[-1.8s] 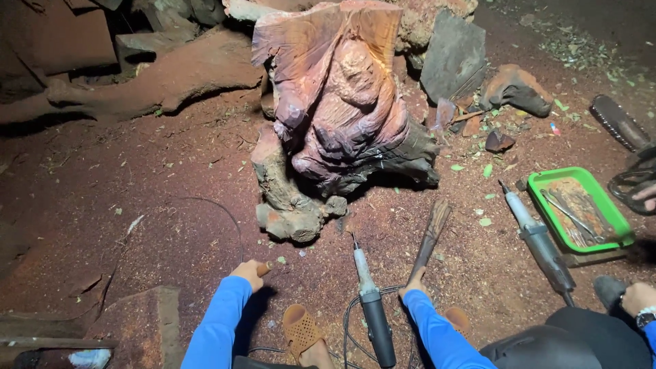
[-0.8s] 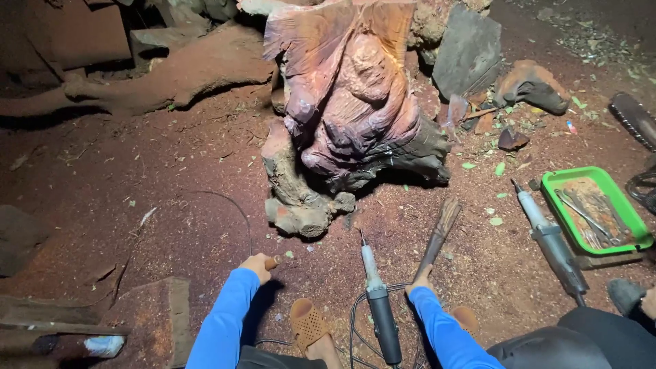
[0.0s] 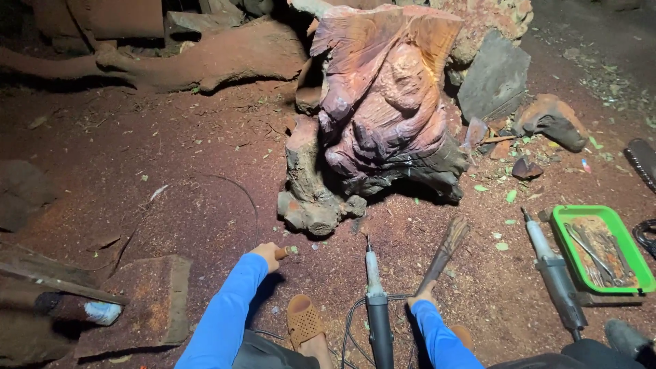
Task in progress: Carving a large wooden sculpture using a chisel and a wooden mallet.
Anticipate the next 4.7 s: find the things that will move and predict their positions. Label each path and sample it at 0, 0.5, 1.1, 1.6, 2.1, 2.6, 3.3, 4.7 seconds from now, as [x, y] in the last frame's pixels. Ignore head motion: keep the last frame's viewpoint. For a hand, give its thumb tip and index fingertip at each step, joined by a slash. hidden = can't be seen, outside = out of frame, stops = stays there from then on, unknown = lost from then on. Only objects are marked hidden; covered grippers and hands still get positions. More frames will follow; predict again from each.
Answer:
long wooden mallet: [437, 266] [437, 265] [436, 267] [437, 269] [435, 266] [436, 271] [431, 272] [423, 287]
right hand: [412, 300]/[438, 278] [412, 300]/[438, 279] [411, 305]/[438, 291] [412, 310]/[439, 292] [416, 301]/[444, 292] [408, 300]/[436, 294] [413, 300]/[415, 297] [410, 297]/[410, 299]

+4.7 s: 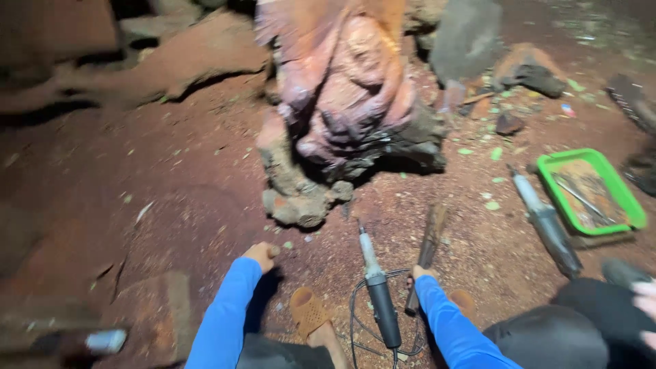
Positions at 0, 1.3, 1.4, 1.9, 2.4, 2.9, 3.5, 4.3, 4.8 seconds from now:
wooden-handled chisel: [271, 251] [270, 249] [273, 248] [282, 236] [370, 174] [369, 154] stops
long wooden mallet: [425, 258] [425, 263] [426, 261] [422, 251] [405, 223] [418, 221] [398, 217] [395, 214] [404, 215]
left hand: [272, 261]/[277, 254] [274, 257]/[277, 249] [276, 257]/[279, 249] [284, 243]/[281, 229] [399, 180]/[395, 181] [395, 159]/[393, 160] stops
right hand: [414, 270]/[414, 273] [415, 263]/[418, 264] [415, 262]/[418, 263] [400, 251]/[410, 247] [386, 226]/[395, 219] [407, 218]/[404, 227] [375, 223]/[382, 229] [375, 221]/[383, 224] [376, 220]/[385, 224]

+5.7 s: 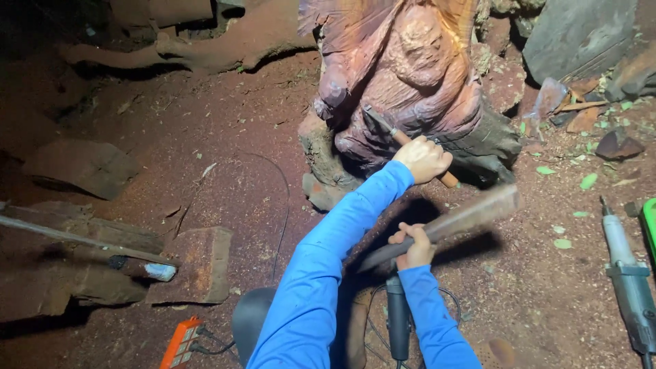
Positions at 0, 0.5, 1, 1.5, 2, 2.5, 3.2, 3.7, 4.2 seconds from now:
wooden-handled chisel: [410, 146] [413, 154] [416, 147] [410, 142] [406, 141] [403, 135] [409, 146] [388, 134] [410, 147]
long wooden mallet: [439, 230] [453, 237] [459, 233] [469, 230] [432, 218] [418, 221] [449, 229] [423, 222] [460, 231]
left hand: [440, 160]/[438, 159] [448, 172]/[441, 172] [449, 162]/[446, 162] [445, 153]/[442, 154] [436, 153]/[434, 153] [430, 149]/[429, 150] [444, 156]/[441, 158] [422, 148]/[419, 147] [446, 162]/[443, 162]
right hand: [408, 225]/[412, 232] [443, 227]/[443, 237] [413, 223]/[423, 227] [432, 219]/[436, 227] [406, 220]/[407, 228] [397, 225]/[404, 222] [421, 220]/[429, 228] [399, 224]/[402, 233] [433, 225]/[432, 226]

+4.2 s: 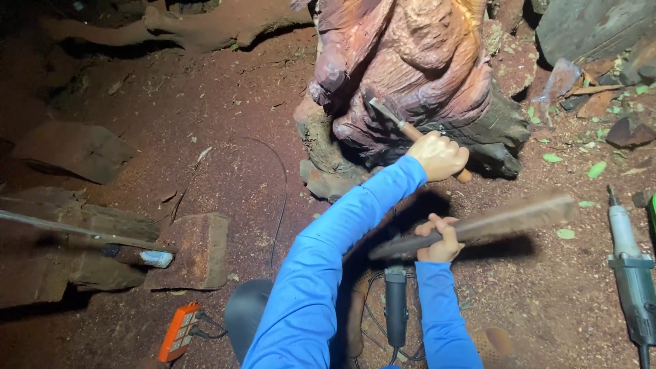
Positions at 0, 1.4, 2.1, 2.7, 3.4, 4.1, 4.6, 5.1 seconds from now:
wooden-handled chisel: [419, 139] [427, 133] [421, 122] [414, 121] [427, 130] [419, 118] [409, 115] [423, 122]
long wooden mallet: [469, 229] [459, 215] [452, 193] [444, 194] [455, 203] [453, 187] [458, 195] [469, 197]
left hand: [457, 155]/[454, 155] [465, 147]/[462, 147] [458, 129]/[453, 130] [448, 128]/[444, 129] [461, 141]/[457, 142] [455, 124]/[453, 126] [442, 125]/[441, 122] [464, 131]/[462, 130]
right hand: [441, 221]/[440, 222] [429, 218]/[436, 214] [421, 201]/[426, 205] [419, 198]/[427, 201] [430, 201]/[437, 207] [417, 205]/[419, 203] [415, 195]/[420, 200] [430, 209]/[445, 203]

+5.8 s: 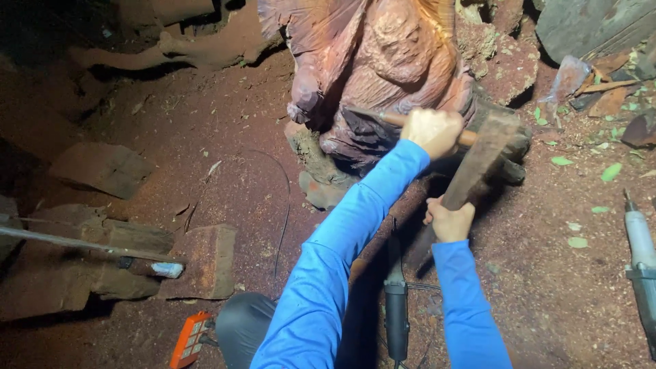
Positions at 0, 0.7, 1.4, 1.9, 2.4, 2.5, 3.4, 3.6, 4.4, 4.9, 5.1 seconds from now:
wooden-handled chisel: [411, 124] [397, 124] [401, 136] [396, 132] [398, 132] [401, 131] [420, 138] [436, 157] [432, 150] [429, 151] [428, 158]
long wooden mallet: [460, 190] [470, 199] [485, 218] [462, 214] [486, 204] [517, 212] [470, 218] [503, 232] [461, 222] [486, 233] [483, 222]
left hand: [450, 139]/[445, 128] [432, 124]/[431, 126] [444, 136]/[441, 143] [433, 134]/[432, 137] [436, 148]/[433, 139] [439, 154]/[437, 139] [470, 151]/[464, 152] [480, 166]/[477, 169] [466, 159]/[465, 160] stops
right hand: [433, 205]/[430, 205] [430, 197]/[446, 201] [428, 211]/[425, 220] [422, 214]/[427, 214] [457, 204]/[463, 205] [478, 204]/[484, 203] [434, 220]/[446, 218] [483, 223]/[498, 226] [434, 222]/[452, 224] [444, 223]/[461, 224] [454, 226]/[461, 220]

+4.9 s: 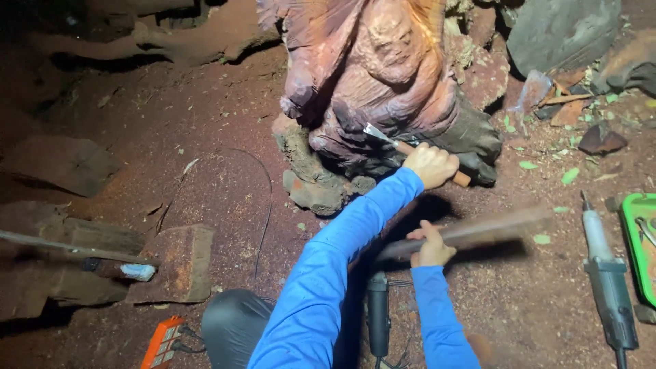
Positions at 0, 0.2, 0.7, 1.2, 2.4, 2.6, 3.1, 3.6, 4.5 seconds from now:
wooden-handled chisel: [415, 154] [415, 160] [422, 157] [419, 149] [419, 144] [420, 143] [420, 137] [417, 145] [422, 112]
long wooden mallet: [463, 233] [461, 223] [503, 249] [471, 223] [467, 211] [501, 235] [492, 207] [484, 199] [530, 159]
left hand: [449, 163]/[447, 162] [452, 163]/[449, 165] [456, 166]/[454, 166] [455, 156]/[451, 157] [455, 152]/[453, 152] [457, 150]/[455, 149] [465, 143]/[454, 138] [463, 146]/[456, 145] [463, 111]/[453, 96]
right hand: [426, 223]/[441, 224] [435, 226]/[442, 221] [464, 227]/[477, 236] [439, 233]/[449, 223] [437, 225]/[444, 216] [456, 215]/[466, 223] [452, 216]/[457, 209] [460, 216]/[467, 208] [504, 183]/[513, 168]

